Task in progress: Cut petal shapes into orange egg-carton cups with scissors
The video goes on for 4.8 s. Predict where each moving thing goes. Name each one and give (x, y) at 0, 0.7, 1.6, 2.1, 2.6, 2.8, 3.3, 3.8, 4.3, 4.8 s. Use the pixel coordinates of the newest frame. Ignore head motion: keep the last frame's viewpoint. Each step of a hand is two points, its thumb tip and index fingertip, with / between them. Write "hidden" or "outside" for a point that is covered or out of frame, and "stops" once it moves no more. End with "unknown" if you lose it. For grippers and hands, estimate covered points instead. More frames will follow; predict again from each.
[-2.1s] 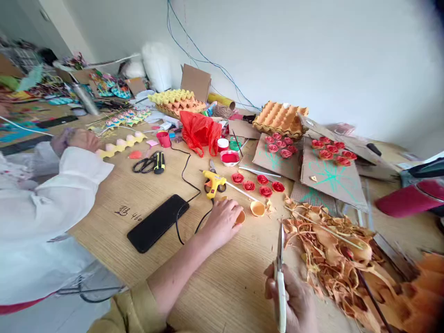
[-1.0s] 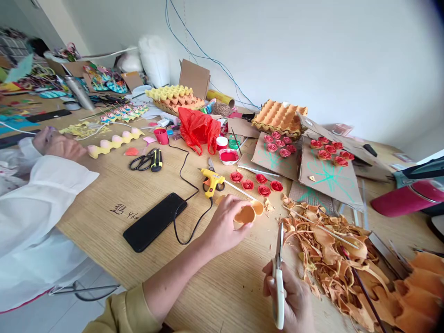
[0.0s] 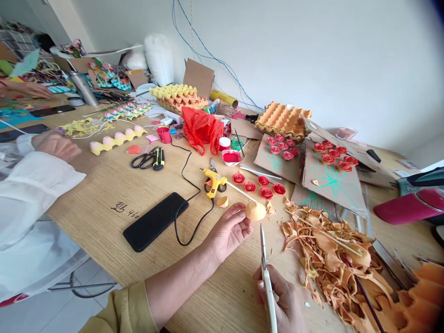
orange egg-carton cup: (255, 212) (264, 224) (263, 224) (265, 228) (264, 227) (262, 225) (256, 216) (256, 222) stops
left hand: (247, 213)/(242, 208) (256, 223)/(251, 216) (262, 229)/(259, 232) (267, 233)/(261, 237) (266, 232)/(260, 236) (266, 231)/(259, 236) (253, 220)/(250, 223) (250, 219)/(252, 221) (263, 230)/(259, 231) (266, 231)/(258, 232)

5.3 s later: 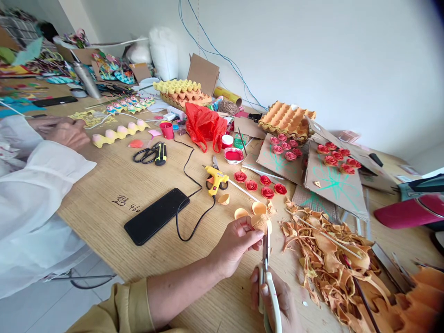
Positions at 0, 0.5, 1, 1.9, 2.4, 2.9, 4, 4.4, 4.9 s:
orange egg-carton cup: (261, 224) (261, 224) (260, 223) (254, 214) (251, 214) (258, 220) (260, 226) stops
left hand: (269, 233)/(260, 235) (270, 233)/(260, 236) (269, 233)/(260, 234) (248, 217)/(249, 219) (244, 215)/(245, 219) (253, 218)/(255, 224) (269, 235)/(261, 235) stops
right hand: (261, 284)/(251, 292) (263, 285)/(253, 292) (261, 282)/(259, 301) (262, 283)/(253, 296) (260, 283)/(251, 295) (258, 284)/(251, 296) (260, 285)/(250, 289) (260, 284)/(251, 293) (257, 282)/(256, 296)

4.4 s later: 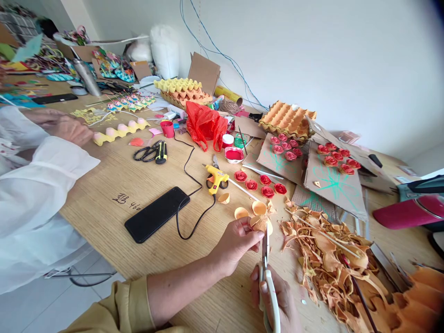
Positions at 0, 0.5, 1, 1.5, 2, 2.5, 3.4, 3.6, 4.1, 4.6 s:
orange egg-carton cup: (261, 225) (261, 224) (262, 224) (261, 224) (255, 216) (263, 223) stops
left hand: (271, 233)/(261, 235) (269, 233)/(262, 232) (270, 233)/(262, 233) (268, 233)/(261, 231) (254, 221)/(251, 219) (262, 231)/(259, 227) (267, 233)/(260, 232) stops

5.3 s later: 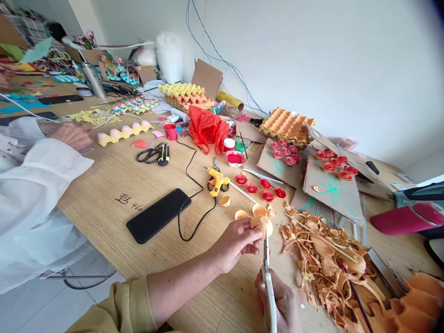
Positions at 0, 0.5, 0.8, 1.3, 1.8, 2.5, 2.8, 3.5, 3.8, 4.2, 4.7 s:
white-handled scissors: (267, 272) (264, 273) (260, 274) (264, 273) (263, 275) (265, 275) (266, 275) (266, 273) (268, 274) (277, 274) (274, 269)
orange egg-carton cup: (262, 226) (252, 220) (250, 219) (261, 224) (262, 224) (265, 229) (266, 229) (262, 225) (232, 189) (230, 197) (225, 215)
left hand: (267, 234)/(263, 233) (248, 221)/(250, 218) (244, 219)/(248, 219) (255, 227)/(258, 229) (264, 234)/(259, 229) (269, 239)/(263, 237) (269, 240)/(264, 238) (268, 236)/(262, 233) (238, 199)/(235, 194) (225, 206)/(230, 205) (220, 221)/(228, 223)
right hand: (259, 282)/(257, 295) (260, 287)/(250, 296) (259, 289)/(249, 299) (251, 282)/(253, 287) (253, 282)/(253, 286) (255, 284)/(251, 288) (256, 284)/(252, 288) (254, 283)/(255, 293) (257, 281)/(256, 289) (267, 279)/(262, 288) (264, 280)/(258, 286)

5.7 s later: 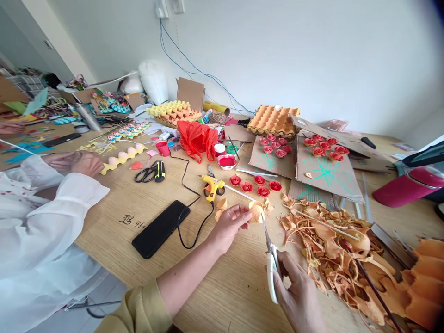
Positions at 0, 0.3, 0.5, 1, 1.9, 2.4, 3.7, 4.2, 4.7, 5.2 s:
white-handled scissors: (271, 253) (271, 253) (267, 255) (267, 260) (268, 264) (266, 269) (265, 264) stops
left hand: (254, 213)/(251, 214) (245, 208)/(243, 210) (242, 207)/(243, 209) (251, 217)/(253, 220) (253, 223)/(256, 223) (266, 233)/(258, 232) (245, 216)/(247, 220) (255, 221)/(249, 228) (259, 227)/(255, 229) (262, 229)/(258, 232)
right hand: (268, 268)/(271, 273) (266, 266)/(264, 267) (263, 271)/(260, 279) (263, 273)/(260, 280) (261, 276)/(263, 290) (258, 280)/(262, 293) (263, 278)/(259, 290) (259, 278)/(258, 287) (262, 281)/(258, 285) (264, 281)/(258, 285)

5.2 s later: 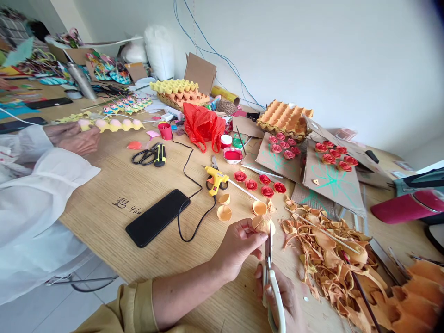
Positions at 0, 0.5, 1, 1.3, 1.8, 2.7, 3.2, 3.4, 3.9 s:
orange egg-carton cup: (263, 225) (262, 224) (261, 223) (255, 214) (259, 217) (261, 223) stops
left hand: (273, 235)/(265, 235) (272, 234)/(265, 233) (269, 232)/(261, 232) (255, 220)/(253, 221) (261, 226)/(261, 226) (269, 234)/(262, 234) stops
right hand: (265, 286)/(256, 287) (263, 285)/(261, 295) (260, 282)/(261, 296) (266, 284)/(256, 293) (263, 281)/(256, 290) (265, 286)/(254, 288) (266, 285)/(256, 289) (265, 285)/(257, 292) (262, 281)/(260, 298)

